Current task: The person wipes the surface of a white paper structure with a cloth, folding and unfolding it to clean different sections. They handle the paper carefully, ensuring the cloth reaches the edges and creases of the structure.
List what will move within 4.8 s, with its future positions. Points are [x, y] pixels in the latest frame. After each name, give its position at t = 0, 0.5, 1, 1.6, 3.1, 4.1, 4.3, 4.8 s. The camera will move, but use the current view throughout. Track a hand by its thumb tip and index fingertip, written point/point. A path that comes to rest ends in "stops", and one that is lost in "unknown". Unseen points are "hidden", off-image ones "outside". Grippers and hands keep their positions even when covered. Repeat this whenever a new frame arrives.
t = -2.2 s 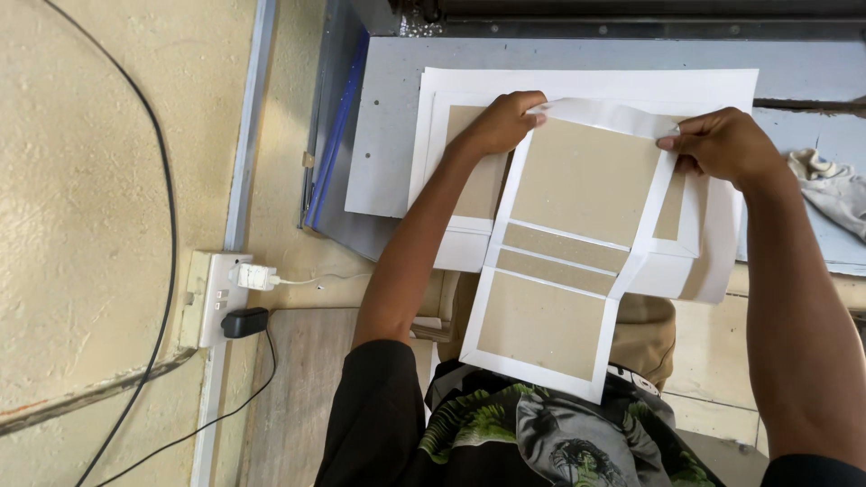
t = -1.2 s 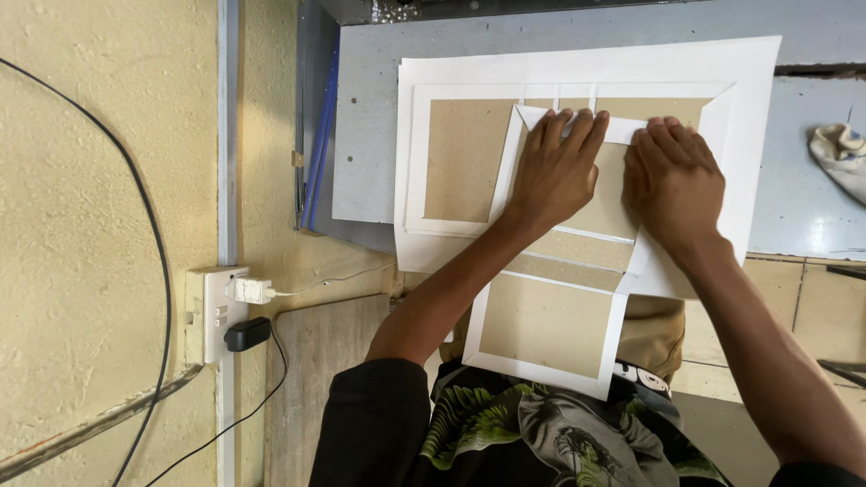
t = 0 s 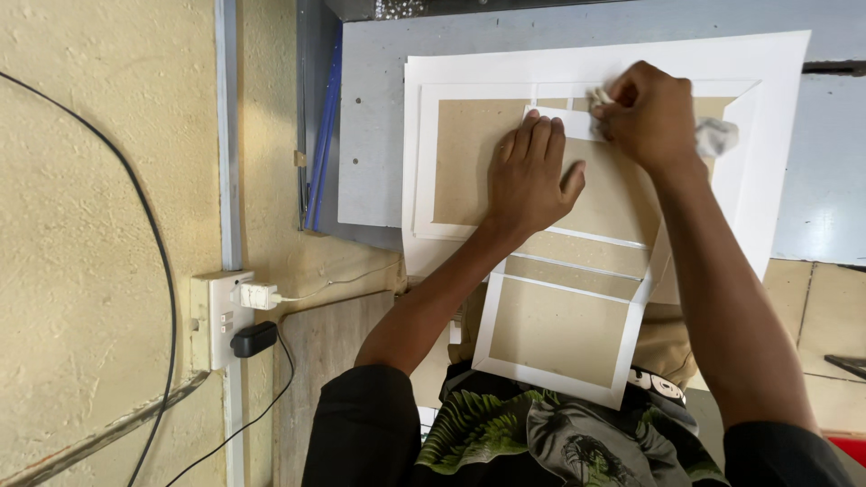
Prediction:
white paper-wrapped cardboard cover: [582, 254] [582, 251] [578, 254] [575, 262] [559, 227] [535, 179] [533, 207] [569, 222]
crumpled grey-white cloth: [704, 133] [720, 121] [681, 116] outside stops
left hand: [581, 168]/[558, 133] [523, 165]/[542, 168] [522, 168]/[540, 170] [524, 165]/[526, 127] [396, 102]/[409, 88] [363, 170]/[373, 159] [390, 215]/[384, 204] [397, 194]/[393, 175]
right hand: [603, 120]/[622, 113] [622, 139]/[619, 136] [588, 125]/[593, 127] [851, 92]/[839, 126] [676, 281]/[663, 286] [600, 308]/[595, 310] [625, 325]/[616, 333] [762, 175]/[752, 158]

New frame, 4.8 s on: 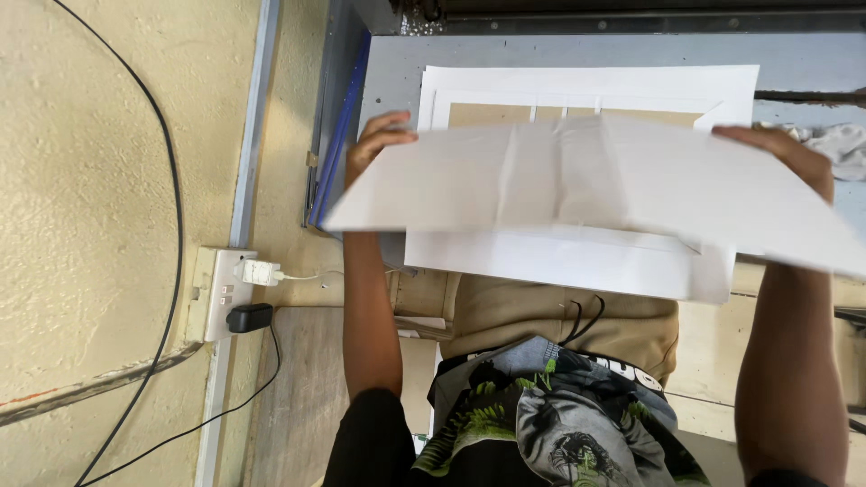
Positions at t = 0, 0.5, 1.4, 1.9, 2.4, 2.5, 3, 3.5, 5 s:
white paper-wrapped cardboard cover: [568, 176] [556, 171] [546, 158] stops
crumpled grey-white cloth: [836, 146] [836, 146] [575, 189] [582, 104] [557, 202] [548, 202] [569, 86] [542, 199] [588, 144]
left hand: [414, 165]/[413, 147] [421, 147]/[412, 135] [495, 164]/[485, 132] [497, 159]/[484, 128] [499, 161]/[486, 130] [498, 160]/[487, 128] [498, 160]/[484, 129] [498, 159]/[484, 129] [474, 165]/[485, 139]
right hand: [727, 165]/[717, 148] [700, 207]/[706, 192] [553, 229]/[557, 223] [558, 151]/[564, 155] [532, 251]/[529, 238] [521, 245]/[515, 235] [537, 118]/[533, 117] [515, 240]/[521, 243] [550, 182]/[548, 185]

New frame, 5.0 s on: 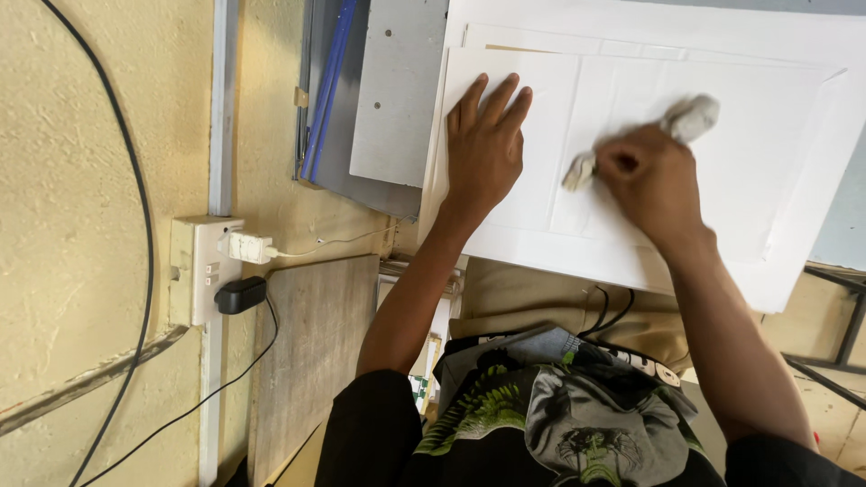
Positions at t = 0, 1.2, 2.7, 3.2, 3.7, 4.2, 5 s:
crumpled grey-white cloth: [670, 129] [695, 161] [688, 129] [620, 124] [677, 181] [653, 109] [829, 282]
left hand: [508, 133]/[528, 103] [496, 137]/[522, 115] [448, 142]/[441, 96] [437, 120]/[429, 94] [443, 121]/[436, 97] [444, 118]/[439, 95] [419, 123]/[428, 107]
right hand: [604, 166]/[601, 170] [639, 203]/[635, 204] [626, 96]/[616, 97] [548, 96]/[547, 98] [601, 178]/[602, 186] [593, 82]/[589, 89] [861, 274]/outside

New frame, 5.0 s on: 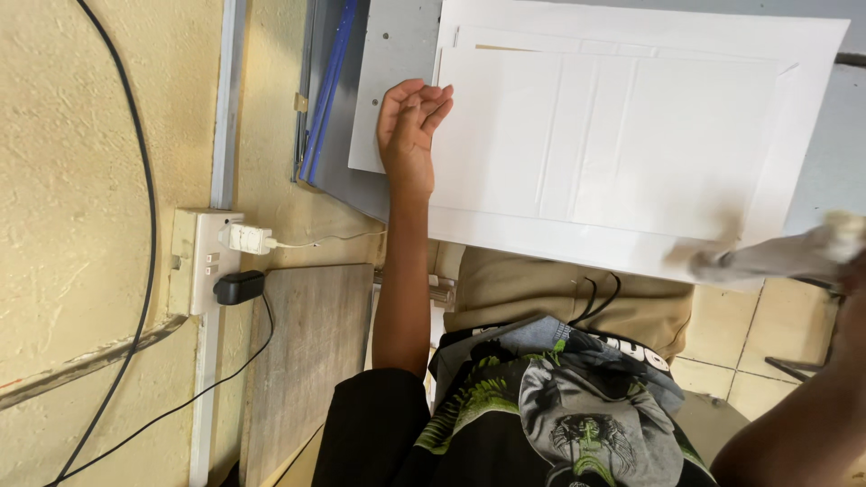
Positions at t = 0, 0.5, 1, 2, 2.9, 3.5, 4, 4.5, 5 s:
white paper-wrapped cardboard cover: [601, 139] [596, 139] [612, 133] [663, 135] [692, 88] [689, 90] [666, 125] [625, 133] [623, 135]
crumpled grey-white cloth: [792, 253] outside stops
stack of paper-wrapped cardboard covers: [616, 47] [616, 47] [635, 44] [681, 36] [708, 39] [714, 40] hidden hidden hidden
left hand: [414, 108]/[422, 94] [426, 125]/[431, 104] [451, 82]/[448, 82] [467, 98]/[473, 74] [483, 98]/[482, 61] [475, 125]/[476, 99] [478, 106]/[478, 119] [482, 108]/[456, 98] [493, 106]/[461, 89]
right hand: [821, 249]/[827, 226] [762, 195]/[770, 179] [749, 190]/[771, 170] [803, 174]/[827, 179] outside outside [827, 159]/[841, 206] [767, 163]/[782, 150] [738, 156]/[790, 133]

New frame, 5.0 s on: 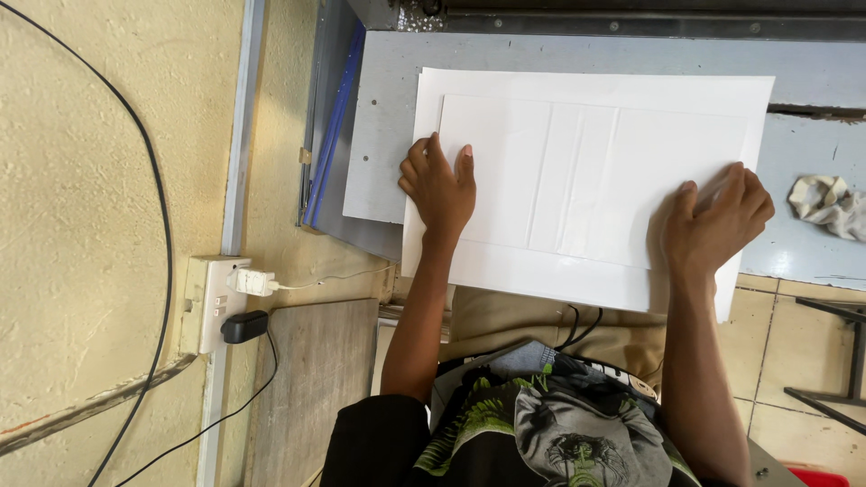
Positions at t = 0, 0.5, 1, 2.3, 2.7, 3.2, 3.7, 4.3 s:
white paper-wrapped cardboard cover: [585, 181] [582, 181] [584, 182] [583, 181] [582, 181] [581, 181] [581, 180] [587, 156]
large white paper sheets: [568, 280] [568, 280] [568, 280] [568, 280] [568, 280] [568, 280] [572, 280] [576, 257]
left hand: [467, 159]/[439, 145] [458, 251]/[426, 209] [458, 249]/[426, 213] [438, 249]/[427, 231] [442, 249]/[425, 225] [441, 248]/[425, 226] [413, 252]/[413, 253] [419, 232]/[419, 244]
right hand: [693, 196]/[735, 175] [657, 291]/[728, 253] [661, 287]/[716, 256] [682, 291]/[710, 282] [675, 283]/[718, 273] [675, 279]/[712, 273] [727, 300]/[713, 299] [738, 272]/[732, 271]

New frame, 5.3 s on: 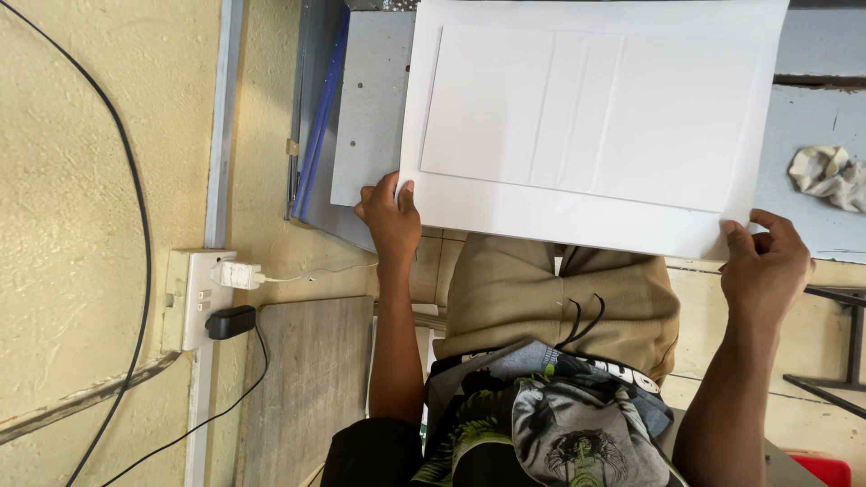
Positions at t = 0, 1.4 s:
left hand: [409, 195]/[411, 193] [399, 201]/[401, 170]
right hand: [732, 227]/[748, 224] [727, 232]/[745, 204]

